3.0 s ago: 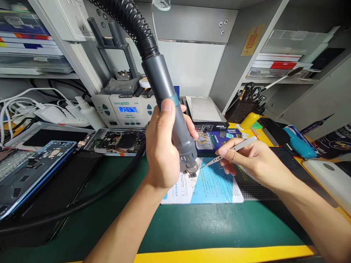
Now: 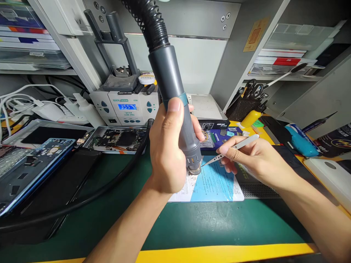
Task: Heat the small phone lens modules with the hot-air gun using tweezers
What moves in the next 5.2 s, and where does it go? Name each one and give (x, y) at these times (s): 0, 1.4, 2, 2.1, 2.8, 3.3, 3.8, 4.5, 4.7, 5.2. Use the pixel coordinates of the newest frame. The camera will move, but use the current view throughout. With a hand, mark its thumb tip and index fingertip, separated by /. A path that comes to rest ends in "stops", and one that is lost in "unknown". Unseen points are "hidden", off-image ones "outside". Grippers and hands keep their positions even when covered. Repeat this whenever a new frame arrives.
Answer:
grey hot-air gun: (177, 102) (161, 96) (161, 97) (162, 97) (163, 95) (153, 100) (156, 102) (155, 103) (156, 102) (152, 101)
metal tweezers: (230, 150) (225, 154) (227, 151) (227, 150) (230, 149) (229, 150) (226, 154) (226, 160) (226, 160) (223, 158)
left hand: (174, 95)/(195, 114) (139, 86)/(181, 105) (153, 87)/(181, 103) (154, 87)/(183, 103) (154, 86)/(180, 100) (143, 94)/(172, 104) (147, 95)/(174, 107) (146, 95)/(175, 108) (148, 95)/(176, 107) (143, 92)/(174, 106)
right hand: (220, 152)/(222, 160) (215, 154)/(215, 160) (219, 150)/(219, 160) (219, 149)/(221, 161) (222, 149)/(221, 162) (220, 151)/(222, 169) (214, 154)/(222, 177) (215, 164)/(215, 176) (216, 166)/(210, 170) (213, 161)/(210, 167)

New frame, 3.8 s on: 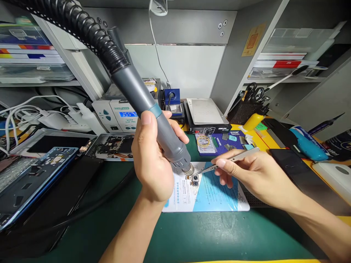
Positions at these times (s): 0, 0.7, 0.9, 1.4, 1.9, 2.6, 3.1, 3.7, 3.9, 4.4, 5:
metal tweezers: (227, 161) (227, 167) (228, 168) (224, 166) (224, 151) (201, 144) (201, 146) stops
left hand: (144, 108)/(171, 117) (143, 108)/(173, 118) (144, 108)/(173, 117) (139, 106)/(171, 117) (135, 104)/(170, 117) (125, 106)/(172, 121) (136, 100)/(172, 123) (115, 104)/(174, 123) (124, 103)/(174, 123) (132, 106)/(173, 122) (135, 107)/(172, 122)
right hand: (215, 162)/(224, 186) (216, 173)/(217, 184) (217, 174)/(211, 178) (214, 170)/(211, 175) (219, 150)/(215, 149) (196, 149)/(195, 145) (195, 150)/(195, 146) (194, 153)/(193, 146) (195, 155)/(192, 148) (196, 154)/(193, 145) (196, 154)/(192, 145)

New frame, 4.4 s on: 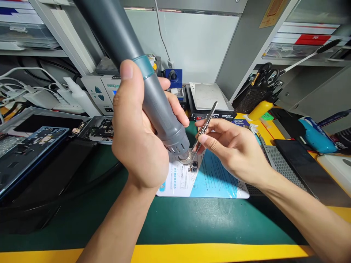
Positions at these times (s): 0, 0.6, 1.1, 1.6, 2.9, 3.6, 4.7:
grey hot-air gun: (143, 73) (140, 73) (140, 72) (142, 73) (163, 77) (164, 76) (155, 73)
metal tweezers: (204, 131) (204, 131) (204, 131) (213, 125) (213, 132) stops
right hand: (198, 137)/(195, 127) (198, 137)/(194, 128) (198, 141)/(193, 130) (206, 129)/(204, 123) (208, 137)/(205, 133) (207, 142)/(202, 136) (209, 139)/(205, 135)

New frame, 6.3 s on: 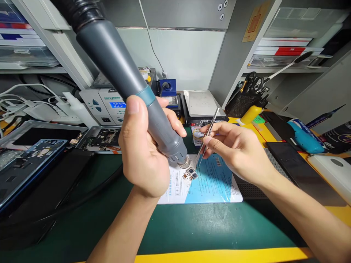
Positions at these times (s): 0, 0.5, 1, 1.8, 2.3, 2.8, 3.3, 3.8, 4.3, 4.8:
grey hot-air gun: (144, 99) (144, 99) (145, 99) (140, 98) (139, 97) (132, 97) (132, 97) (135, 97) (140, 99) (141, 98)
metal tweezers: (207, 137) (203, 139) (201, 143) (205, 140) (204, 140) (206, 145) (215, 139) (215, 134) (210, 139) (210, 139)
left hand: (124, 91)/(170, 105) (125, 91)/(172, 106) (131, 94)/(173, 106) (125, 91)/(168, 104) (125, 92)/(167, 104) (116, 90)/(162, 102) (118, 89)/(162, 103) (119, 91)/(163, 104) (126, 94)/(169, 105) (129, 94)/(168, 106)
right hand: (200, 137)/(206, 143) (198, 142)/(196, 139) (199, 150)/(195, 149) (198, 139)/(205, 143) (198, 140)/(203, 144) (198, 147)/(203, 150) (202, 146)/(210, 146) (205, 137)/(206, 135) (200, 143)/(204, 140) (200, 143)/(204, 140)

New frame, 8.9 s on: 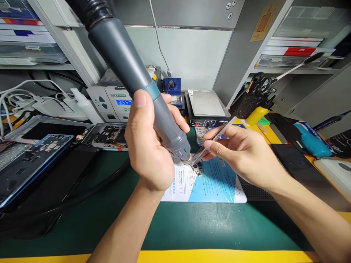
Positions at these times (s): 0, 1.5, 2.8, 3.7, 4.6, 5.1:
grey hot-air gun: (149, 94) (155, 97) (154, 97) (154, 98) (153, 98) (157, 100)
metal tweezers: (214, 140) (216, 139) (215, 141) (221, 137) (217, 137) (217, 138)
left hand: (136, 89)/(176, 103) (139, 89)/(178, 106) (136, 91)/(179, 106) (129, 84)/(179, 107) (99, 91)/(175, 107) (97, 95)/(179, 105)
right hand: (202, 144)/(207, 141) (203, 141)/(207, 140) (204, 145)/(206, 142) (209, 140)/(213, 137) (206, 138)/(211, 137) (206, 140)/(211, 137)

